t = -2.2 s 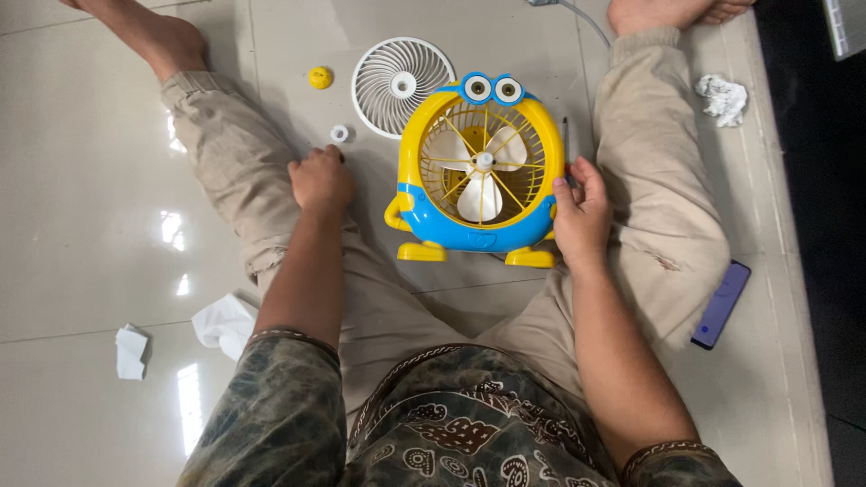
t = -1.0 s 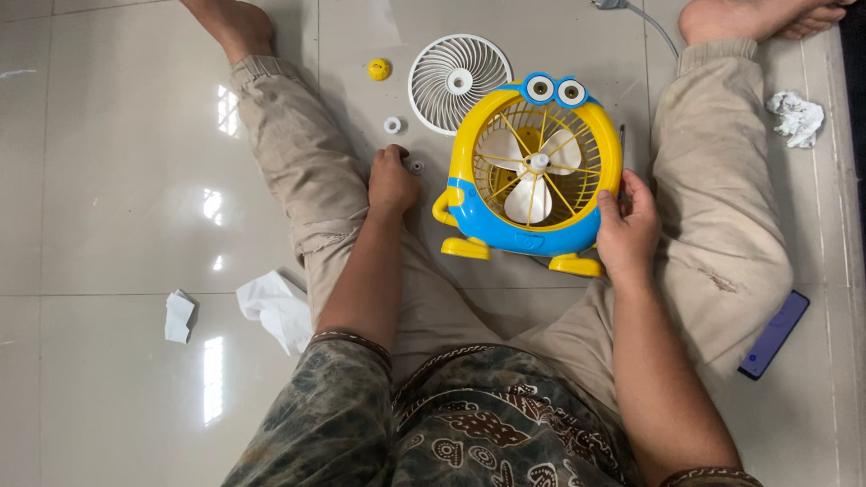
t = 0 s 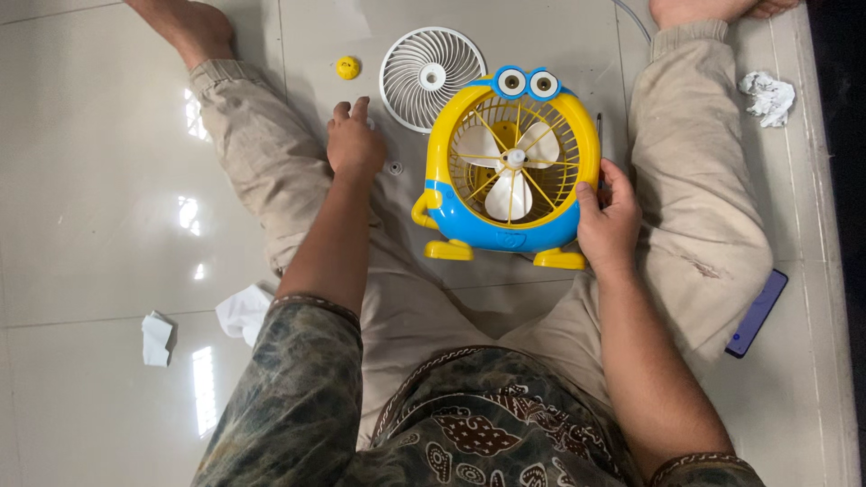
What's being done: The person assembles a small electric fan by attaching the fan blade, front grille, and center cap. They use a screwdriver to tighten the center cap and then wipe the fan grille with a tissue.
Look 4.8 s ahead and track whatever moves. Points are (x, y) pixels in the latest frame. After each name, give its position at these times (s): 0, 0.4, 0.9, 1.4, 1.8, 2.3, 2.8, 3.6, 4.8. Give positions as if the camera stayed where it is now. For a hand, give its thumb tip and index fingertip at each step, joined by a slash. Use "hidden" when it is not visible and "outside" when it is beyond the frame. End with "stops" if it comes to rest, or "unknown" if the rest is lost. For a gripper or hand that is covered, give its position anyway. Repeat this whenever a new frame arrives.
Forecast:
white plastic retaining nut: (369, 123) (390, 111) (538, 201) (548, 157) (517, 156) (512, 153) (612, 96) (510, 159) (640, 141)
left hand: (368, 135)/(363, 101) (386, 116)/(391, 103) (520, 190)/(532, 193) (465, 185)/(447, 153) (462, 189)/(441, 147) (462, 187)/(440, 143) (457, 191)/(443, 148) (459, 190)/(439, 146) (513, 360)/(548, 335)
right hand: (580, 182)/(600, 160) (582, 180)/(611, 153) (531, 209)/(542, 185) (543, 166)/(551, 147) (519, 166)/(519, 149) (517, 166)/(517, 148) (605, 108)/(616, 98) (499, 181)/(509, 143) (641, 141)/(654, 129)

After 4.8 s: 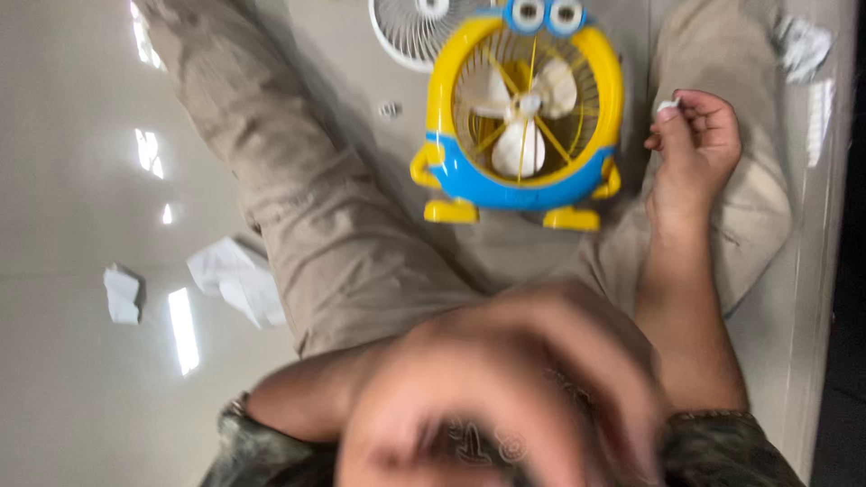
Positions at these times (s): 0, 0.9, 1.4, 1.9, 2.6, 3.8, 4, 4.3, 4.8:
white round spiral fan grille: (432, 8) (432, 8) (432, 8) (432, 8) (432, 8) (440, 4) outside outside (540, 167)
white plastic retaining nut: (667, 107) (682, 104) (616, 32) stops
left hand: (526, 373)/(574, 352) (489, 277)/(519, 239) (344, 105)/(335, 69) (341, 90)/(336, 70) (425, 30)/(322, 12) (447, 32)/outside (409, 29)/outside outside (480, 132)/(476, 97)
right hand: (666, 106)/(683, 93) (677, 107)/(691, 94) (604, 43)/(621, 20) (663, 132)/(660, 151) (602, 140)/(628, 114) (587, 141)/(627, 106) (586, 139)/(628, 104) (596, 137)/(634, 105) (584, 187)/(622, 139)

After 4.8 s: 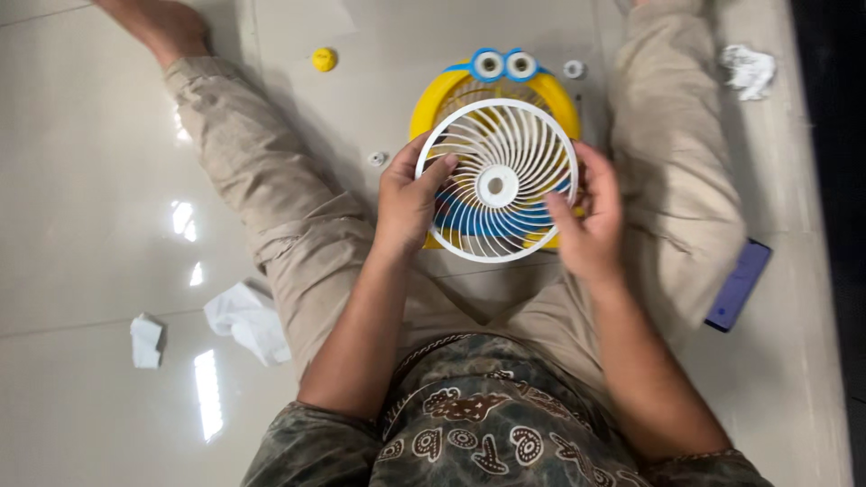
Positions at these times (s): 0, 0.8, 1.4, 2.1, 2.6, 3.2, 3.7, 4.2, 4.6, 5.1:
white round spiral fan grille: (497, 183) (477, 195) (473, 176) (452, 108) (478, 74) (453, 174) (454, 190) (475, 183) (461, 188) (446, 180)
crumpled white tissue ball: (748, 70) (748, 70) (748, 70) (726, 65) (764, 45) (541, 118) (492, 157) (438, 173) (520, 157) (685, 100)
left hand: (453, 159)/(447, 130) (430, 193)/(464, 179) (452, 201)/(462, 179) (419, 172)/(427, 154) (437, 159)/(440, 136) (451, 199)/(453, 173) (452, 206)/(454, 183) (463, 211)/(474, 201) (443, 205)/(446, 182) (434, 197)/(444, 179)
right hand: (553, 196)/(580, 150) (490, 273)/(491, 242) (470, 275)/(499, 211) (720, 45)/(742, 18) (765, 41)/(763, 29) (534, 129)/(551, 98) (508, 173)/(499, 153) (449, 188)/(432, 178) (522, 175)/(512, 157) (656, 146)/(720, 103)

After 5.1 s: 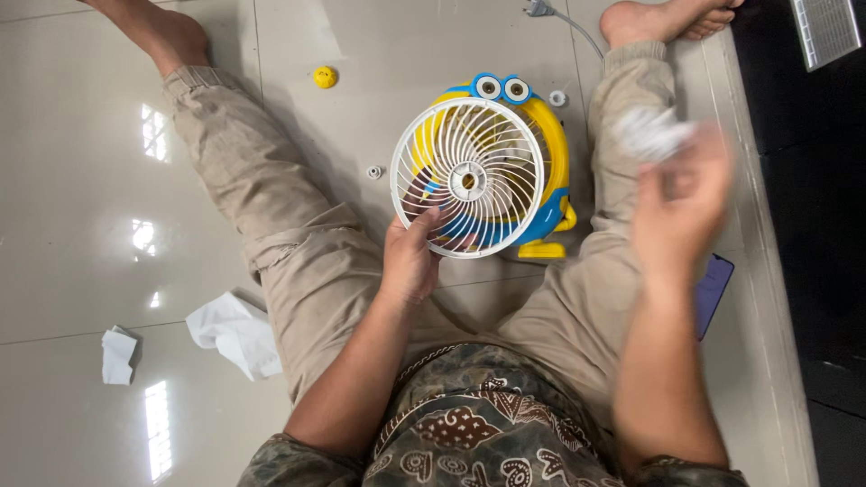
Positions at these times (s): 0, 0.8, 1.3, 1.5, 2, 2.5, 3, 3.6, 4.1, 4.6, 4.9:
white round spiral fan grille: (467, 179) (515, 196) (496, 164) (494, 170) (488, 159) (488, 161) (491, 157) (489, 156) (495, 160) stops
crumpled white tissue ball: (652, 134) (700, 81) stops
left hand: (434, 210)/(443, 195) (453, 182)/(445, 162) (447, 148)/(427, 136) (444, 151)/(424, 141) (443, 146)/(418, 109) (454, 150)/(409, 114) (446, 140)/(409, 112) (446, 152)/(404, 120) (336, 176)/(331, 157) (377, 190)/(364, 164) (394, 170)/(390, 158)
right hand: (635, 167)/(686, 131) (572, 198)/(584, 175) (525, 173)/(557, 145) (525, 173)/(554, 146) (518, 176)/(554, 140) (516, 181)/(544, 142) (516, 186)/(545, 181) (497, 221)/(529, 171) (509, 212)/(523, 170) (499, 212)/(519, 166) (518, 189)/(562, 146)

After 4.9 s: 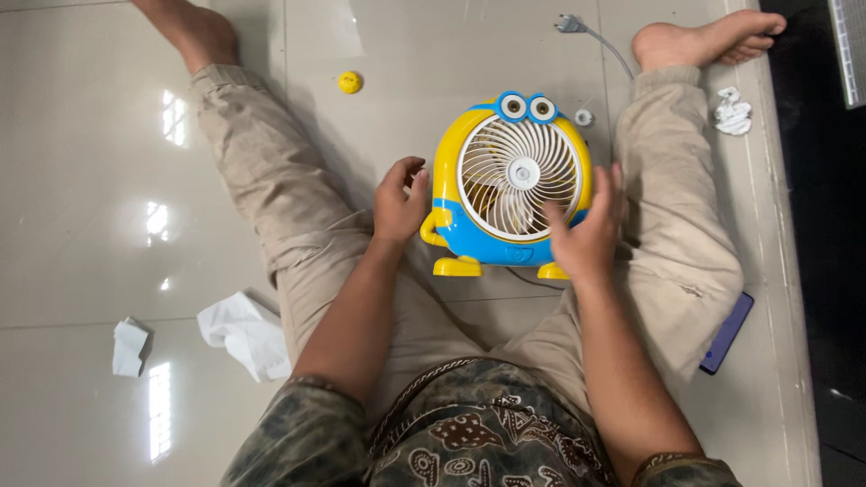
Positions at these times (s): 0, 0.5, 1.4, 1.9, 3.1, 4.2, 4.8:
white round spiral fan grille: (522, 174) (522, 174) (515, 174) (504, 178) (498, 175) (512, 176) (507, 175)
white plastic retaining nut: (583, 118) (583, 118) (580, 192) (555, 202) (596, 192) (591, 192) (589, 190)
left hand: (424, 174)/(421, 161) (414, 168)/(405, 152) (488, 204)/(474, 155) (499, 234)/(463, 152) (456, 184)/(434, 151) (473, 179)/(454, 162) (493, 196)/(462, 151)
right hand: (547, 205)/(597, 165) (590, 125)/(596, 104) (575, 195)/(590, 191) (550, 210)/(567, 204) (589, 194)/(603, 197) (582, 193)/(592, 197) (585, 193)/(591, 193)

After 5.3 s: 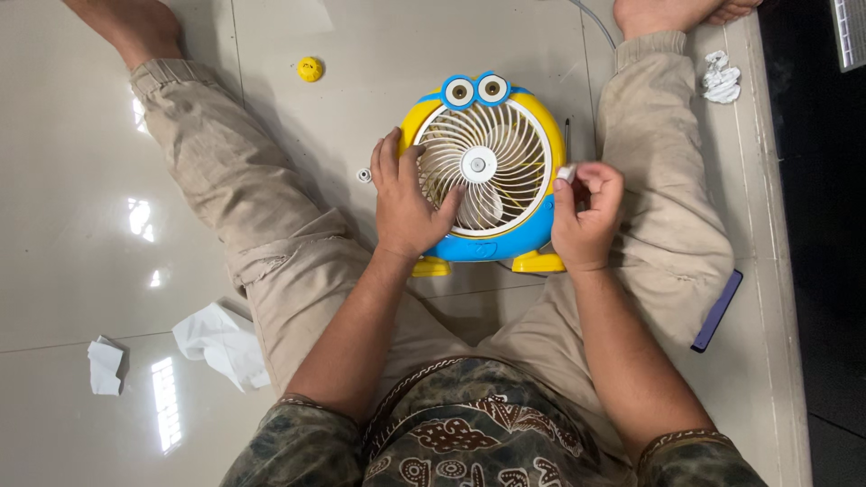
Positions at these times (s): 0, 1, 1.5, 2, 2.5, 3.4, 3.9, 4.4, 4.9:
white round spiral fan grille: (479, 166) (475, 156) (475, 162) (487, 166) (501, 167) stops
white plastic retaining nut: (566, 173) (486, 155) (476, 161) (498, 164) (498, 164) (498, 164) (498, 164) (502, 165) (506, 167)
left hand: (457, 190)/(420, 148) (459, 184)/(420, 134) (460, 186)/(420, 144) (441, 176)/(413, 150) (452, 168)/(420, 127) (439, 177)/(407, 148) stops
right hand: (556, 180)/(574, 168) (483, 167)/(479, 146) (489, 170)/(484, 146) (535, 200)/(553, 164) (533, 200)/(550, 171) (528, 198)/(551, 173) (484, 210)/(507, 167) (503, 173)/(496, 163) (505, 181)/(498, 166)

